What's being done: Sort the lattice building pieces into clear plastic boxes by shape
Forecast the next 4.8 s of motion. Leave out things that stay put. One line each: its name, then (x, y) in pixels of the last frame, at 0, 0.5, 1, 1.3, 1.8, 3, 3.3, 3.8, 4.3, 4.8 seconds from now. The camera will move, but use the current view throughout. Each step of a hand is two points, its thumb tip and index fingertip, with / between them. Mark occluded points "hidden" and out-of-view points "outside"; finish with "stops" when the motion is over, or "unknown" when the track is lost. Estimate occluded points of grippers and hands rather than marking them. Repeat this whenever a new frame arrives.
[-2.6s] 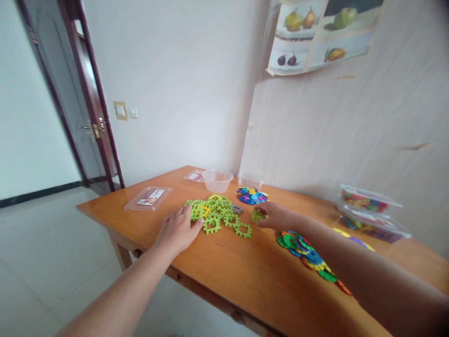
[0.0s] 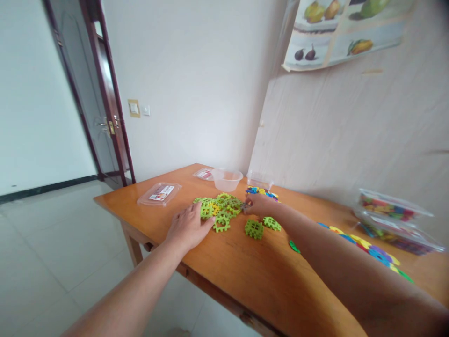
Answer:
gray lattice piece: (246, 206) (258, 224) (255, 225) (254, 224) (264, 207) (273, 215) stops
green lattice piece: (253, 229) (253, 229) (250, 230) (249, 228) (258, 211) hidden hidden hidden hidden hidden
green lattice piece: (222, 223) (222, 223) (222, 223) (222, 223) (222, 223) (221, 223) (226, 214) (239, 220) (246, 235) (246, 235)
left hand: (213, 217)/(202, 204) (213, 217)/(202, 203) (213, 217)/(202, 203) (213, 217)/(202, 203) (213, 217)/(202, 202) (200, 213)/(200, 204) (200, 213)/(200, 204) stops
right hand: (247, 213)/(246, 208) (257, 235)/(254, 223) (253, 238)/(248, 219) (254, 237)/(249, 221) (260, 221)/(257, 211) (226, 228)/(218, 218) (224, 221)/(226, 211) (238, 229)/(240, 221) (235, 206)/(241, 206) (240, 209)/(239, 206)

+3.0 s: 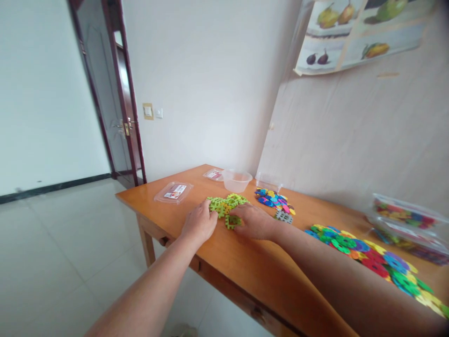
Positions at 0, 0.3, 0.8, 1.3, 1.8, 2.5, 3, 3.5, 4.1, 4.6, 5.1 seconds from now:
green lattice piece: (232, 222) (237, 213) (250, 219) (257, 234) (257, 234) (257, 234) (257, 234) (257, 234) (257, 234) hidden hidden
green lattice piece: hidden hidden hidden (239, 202) (241, 203) (243, 205) (241, 211) (248, 212) (256, 227) (257, 232) (257, 232)
green lattice piece: hidden hidden hidden (241, 215) (241, 215) (241, 215) (241, 215) (241, 215) (241, 215) (239, 212) (259, 221)
right hand: (237, 227)/(229, 217) (235, 220)/(236, 211) (249, 228)/(251, 220) (245, 206)/(251, 206) (250, 209)/(248, 206) (244, 211)/(248, 208) (250, 220)/(242, 207) (250, 218)/(249, 208) (251, 230)/(257, 223) (240, 218)/(238, 213) (257, 223)/(262, 224)

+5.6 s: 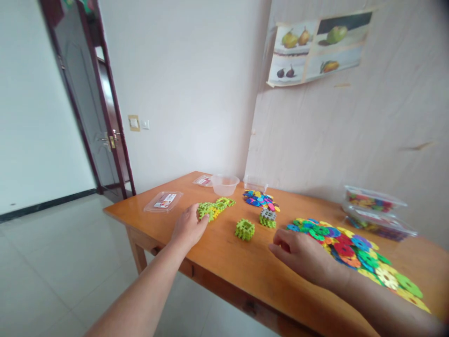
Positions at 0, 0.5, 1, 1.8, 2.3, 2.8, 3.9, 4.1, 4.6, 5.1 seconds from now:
green lattice piece: (245, 227) (245, 227) (246, 226) (250, 210) stops
lime square lattice frame: hidden hidden hidden hidden (229, 201) (229, 201) (230, 205) (236, 206) (254, 230) (259, 241)
left hand: (206, 215)/(200, 207) (213, 222)/(208, 211) (249, 242)/(235, 213) (250, 219)/(238, 201) (223, 201)/(223, 194) (227, 207)/(225, 204) (229, 207)/(227, 208) (231, 202)/(229, 205) (245, 234)/(244, 235) (240, 226)/(241, 226)
right hand: (274, 245)/(280, 252) (288, 270)/(295, 278) (288, 268)/(291, 274) (290, 267)/(290, 272) stops

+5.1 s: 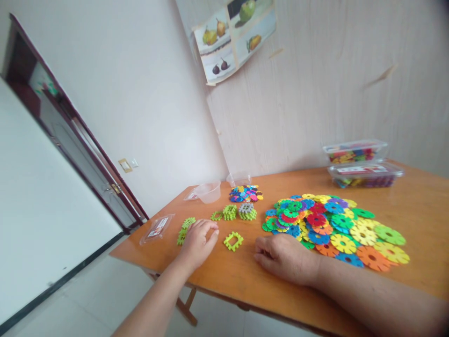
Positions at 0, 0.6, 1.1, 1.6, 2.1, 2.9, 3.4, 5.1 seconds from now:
green square lattice frame: (217, 216) (214, 213) (213, 210) (228, 232) (234, 240) (234, 236) (234, 236) hidden
green lattice piece: hidden hidden hidden hidden hidden (199, 225) (203, 227) (233, 235)

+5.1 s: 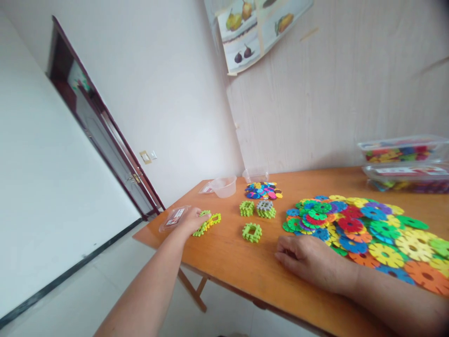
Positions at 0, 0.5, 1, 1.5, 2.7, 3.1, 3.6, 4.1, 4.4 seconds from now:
yellow lattice piece: hidden hidden (211, 220) (211, 220) (211, 220) (208, 222) (206, 223) (235, 218) (252, 224)
green lattice piece: hidden (213, 208) (252, 227) (253, 228) hidden hidden hidden hidden hidden
green lattice piece: hidden hidden (201, 228) (200, 229) (253, 225) (252, 227) (252, 227) (252, 227) hidden

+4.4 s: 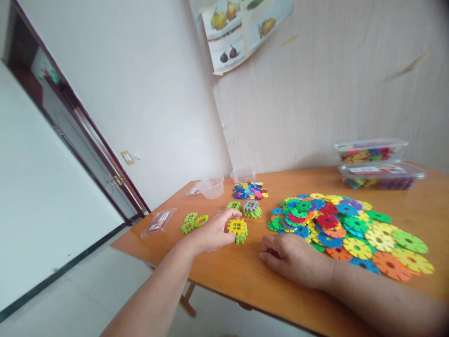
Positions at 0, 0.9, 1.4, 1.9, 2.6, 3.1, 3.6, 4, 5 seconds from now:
lime square lattice frame: (201, 221) (202, 221) (232, 221) (237, 227) (237, 227) hidden hidden hidden hidden
green lattice piece: (187, 227) (187, 227) (187, 227) (191, 227) (211, 218) (237, 226) (237, 226) (237, 226) hidden
green lattice piece: (191, 218) (191, 218) (191, 218) (191, 218) (191, 218) (191, 218) (192, 217) (203, 213) (237, 225)
left hand: (231, 236)/(242, 217) (204, 227)/(204, 217) (230, 230)/(236, 212) (201, 217)/(203, 208) (212, 224)/(211, 213) (225, 219)/(226, 207) (197, 220)/(194, 214) (207, 215)/(204, 208) (208, 204)/(208, 206)

